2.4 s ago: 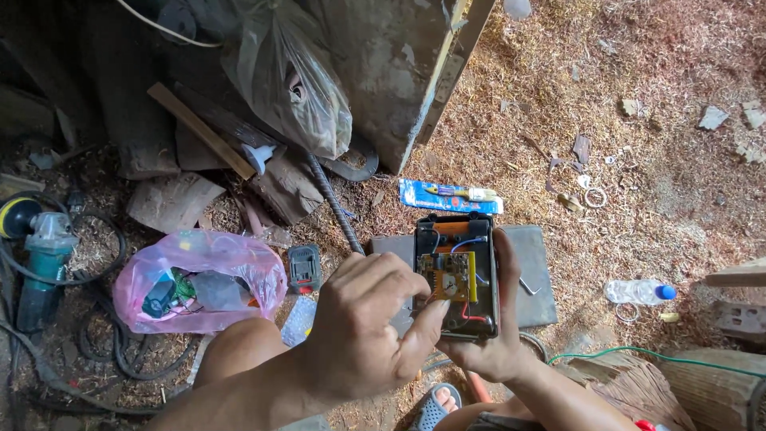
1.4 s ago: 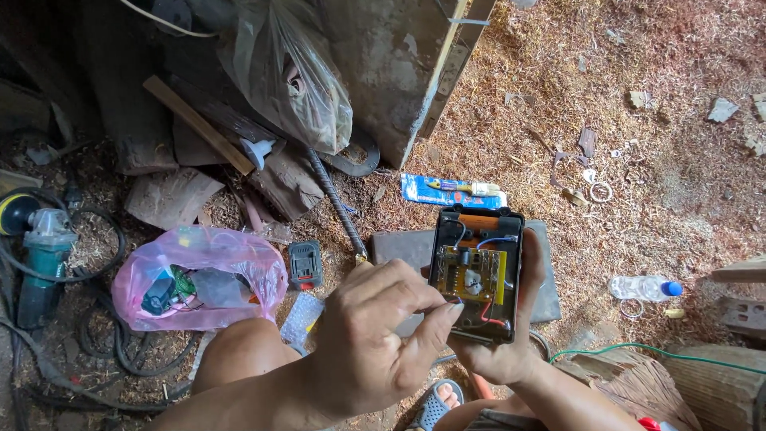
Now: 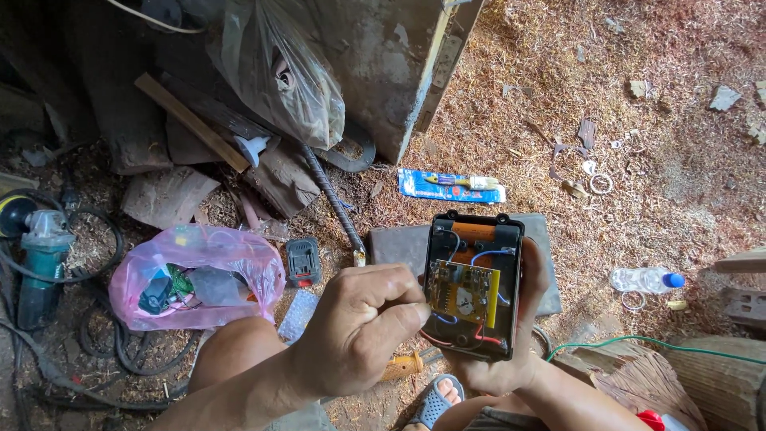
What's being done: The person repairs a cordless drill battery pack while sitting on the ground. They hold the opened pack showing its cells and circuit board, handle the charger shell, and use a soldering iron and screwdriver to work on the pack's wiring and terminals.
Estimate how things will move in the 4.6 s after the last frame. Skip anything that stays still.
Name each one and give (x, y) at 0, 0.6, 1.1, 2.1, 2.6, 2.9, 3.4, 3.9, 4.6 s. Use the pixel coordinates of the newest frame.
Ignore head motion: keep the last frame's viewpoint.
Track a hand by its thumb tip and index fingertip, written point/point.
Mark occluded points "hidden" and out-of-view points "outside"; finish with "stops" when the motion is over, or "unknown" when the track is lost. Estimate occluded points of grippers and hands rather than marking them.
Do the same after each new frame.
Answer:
opened battery pack with yellow circuit board: (470, 286) (464, 285) (468, 287) (459, 288) (459, 287) (460, 287) (457, 285) (446, 278) (454, 273)
left hand: (417, 310)/(410, 323) (415, 311)/(409, 324) (416, 320)/(410, 331) (414, 318)/(409, 329) (413, 316)/(407, 329) (415, 315)/(407, 329) (411, 313)/(405, 326) (421, 331)/(413, 319) (439, 355)/(449, 331)
right hand: (443, 336)/(533, 244) (436, 334)/(520, 240) (450, 346)/(516, 239) (451, 359)/(502, 237) (457, 359)/(497, 235) (458, 359)/(496, 234) (457, 355)/(487, 231) (487, 339)/(464, 233) (465, 345)/(478, 231)

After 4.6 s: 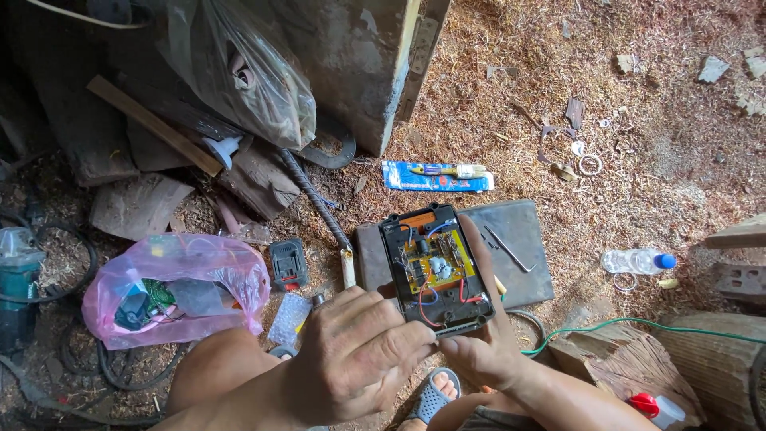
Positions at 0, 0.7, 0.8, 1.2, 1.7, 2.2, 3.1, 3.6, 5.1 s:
opened battery pack with yellow circuit board: (434, 271) (434, 275) (433, 274) (433, 268) (435, 267) (433, 276) (434, 278) (435, 278) (389, 254)
left hand: (421, 356)/(428, 332) (409, 360)/(417, 343) (408, 358)/(416, 342) (414, 348)/(421, 335) (413, 311)/(398, 311) (390, 314)/(380, 325) (390, 319)/(379, 331) (388, 317)/(377, 327) (376, 250)/(381, 237)
right hand: (447, 344)/(460, 225) (434, 350)/(465, 225) (432, 348)/(464, 224) (453, 332)/(464, 223) (442, 338)/(477, 222) (423, 348)/(477, 225) (426, 351)/(478, 228) (425, 350)/(478, 228) (463, 292)/(466, 258)

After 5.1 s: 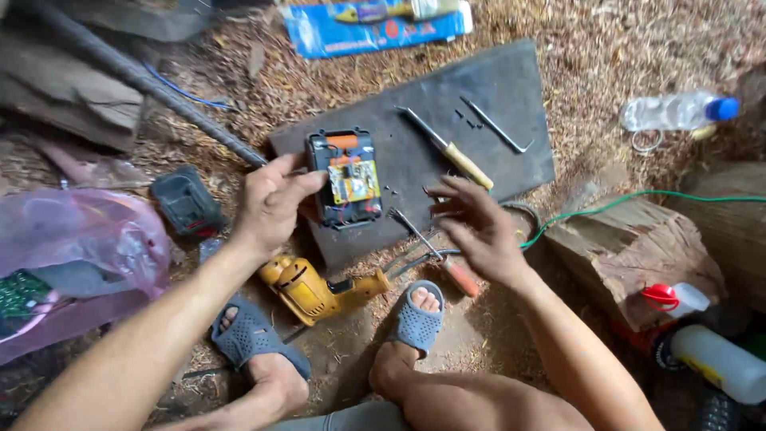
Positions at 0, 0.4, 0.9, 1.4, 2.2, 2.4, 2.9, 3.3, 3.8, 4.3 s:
opened battery pack with yellow circuit board: (345, 178) (364, 148) (381, 137) (381, 137) (381, 137) (381, 137) (383, 145) (386, 144) (389, 146) (391, 149)
soldering iron with wooden handle: (450, 150) (450, 150) (498, 138) (496, 139) (487, 138) stops
left hand: (320, 178)/(331, 155) (347, 148)/(345, 125) (348, 137)/(344, 134) (358, 158)/(352, 152) (417, 194)/(417, 180) (397, 175)/(394, 166) (384, 143)/(363, 145) (385, 143)/(363, 147) (385, 150)/(366, 154) (384, 151)/(364, 129)
right hand: (448, 221)/(453, 175) (479, 166)/(486, 151) (501, 165)/(516, 160) (504, 162)/(514, 156) (461, 262)/(471, 242) (454, 218)/(458, 209) (410, 163)/(411, 159) (407, 154)/(412, 157) (407, 157)/(408, 136) (408, 162)/(406, 146)

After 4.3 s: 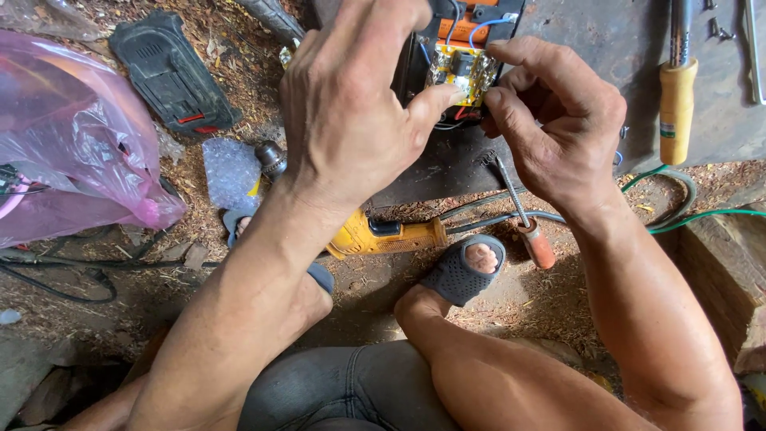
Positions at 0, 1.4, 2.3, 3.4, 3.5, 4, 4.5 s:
opened battery pack with yellow circuit board: (464, 62) (461, 59) (454, 59) (452, 68) (449, 67) stops
left hand: (446, 85)/(411, 35) (438, 92)/(440, 52) (451, 72)/(442, 39) (456, 82)/(438, 52) (449, 85)/(428, 59) (439, 90)/(419, 67) (449, 92)/(426, 64)
right hand: (490, 94)/(495, 61) (451, 175)/(465, 167) (493, 134)/(504, 124) (494, 129)/(502, 123) (468, 148)/(476, 140) (441, 191)/(432, 170) (485, 142)/(493, 139)

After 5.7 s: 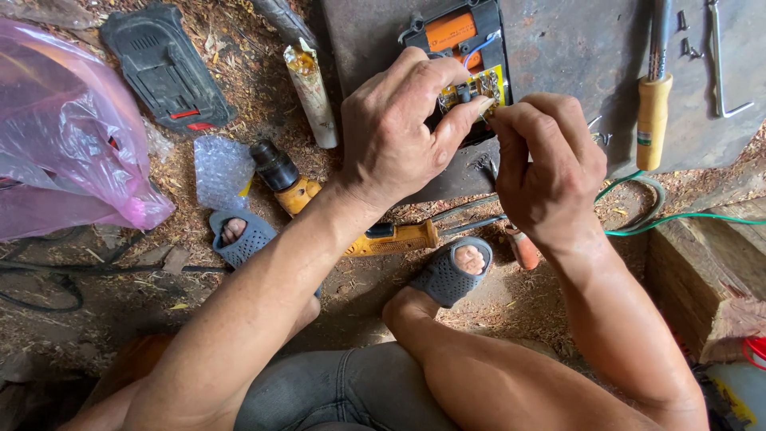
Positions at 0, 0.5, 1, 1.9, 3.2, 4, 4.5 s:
opened battery pack with yellow circuit board: (464, 69) (476, 74) (474, 76) (486, 84) (484, 86) (491, 103) (474, 92)
screwdriver with orange-red handle: (519, 243) (519, 243) (519, 243) (519, 243) (519, 243) (699, 350) outside
left hand: (483, 96)/(462, 72) (489, 108)/(475, 74) (484, 106)/(474, 81) (489, 120)/(486, 98) (488, 113)/(479, 91) (485, 102)/(475, 84) (477, 100)/(462, 78)
right hand: (499, 111)/(504, 109) (509, 107)/(522, 110) (509, 124)/(514, 125) (509, 146)/(524, 135) (552, 231)/(571, 221) (673, 362)/(736, 348) (655, 381)/(701, 350)

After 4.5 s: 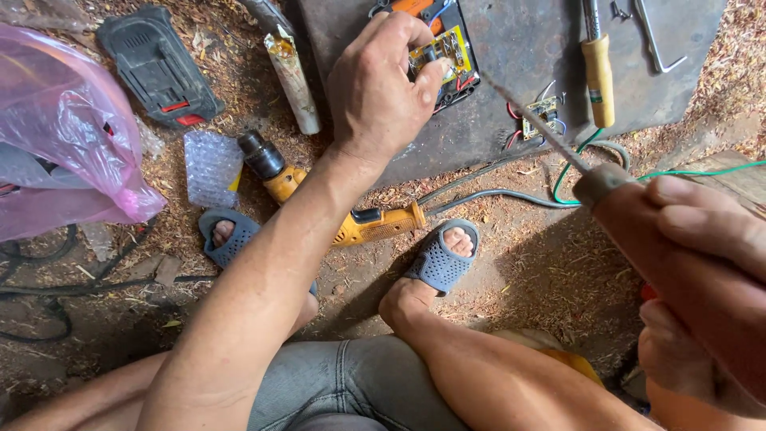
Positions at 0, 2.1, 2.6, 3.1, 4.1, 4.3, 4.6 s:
screwdriver with orange-red handle: (604, 189) hidden hidden outside hidden hidden hidden
left hand: (441, 59)/(423, 38) (449, 77)/(439, 57) (455, 73)/(444, 43) (459, 74)/(446, 51) (460, 70)/(448, 48) (461, 70)/(449, 47) (460, 69)/(457, 45)
right hand: (643, 276)/(677, 234) (665, 175)/(681, 91) unknown

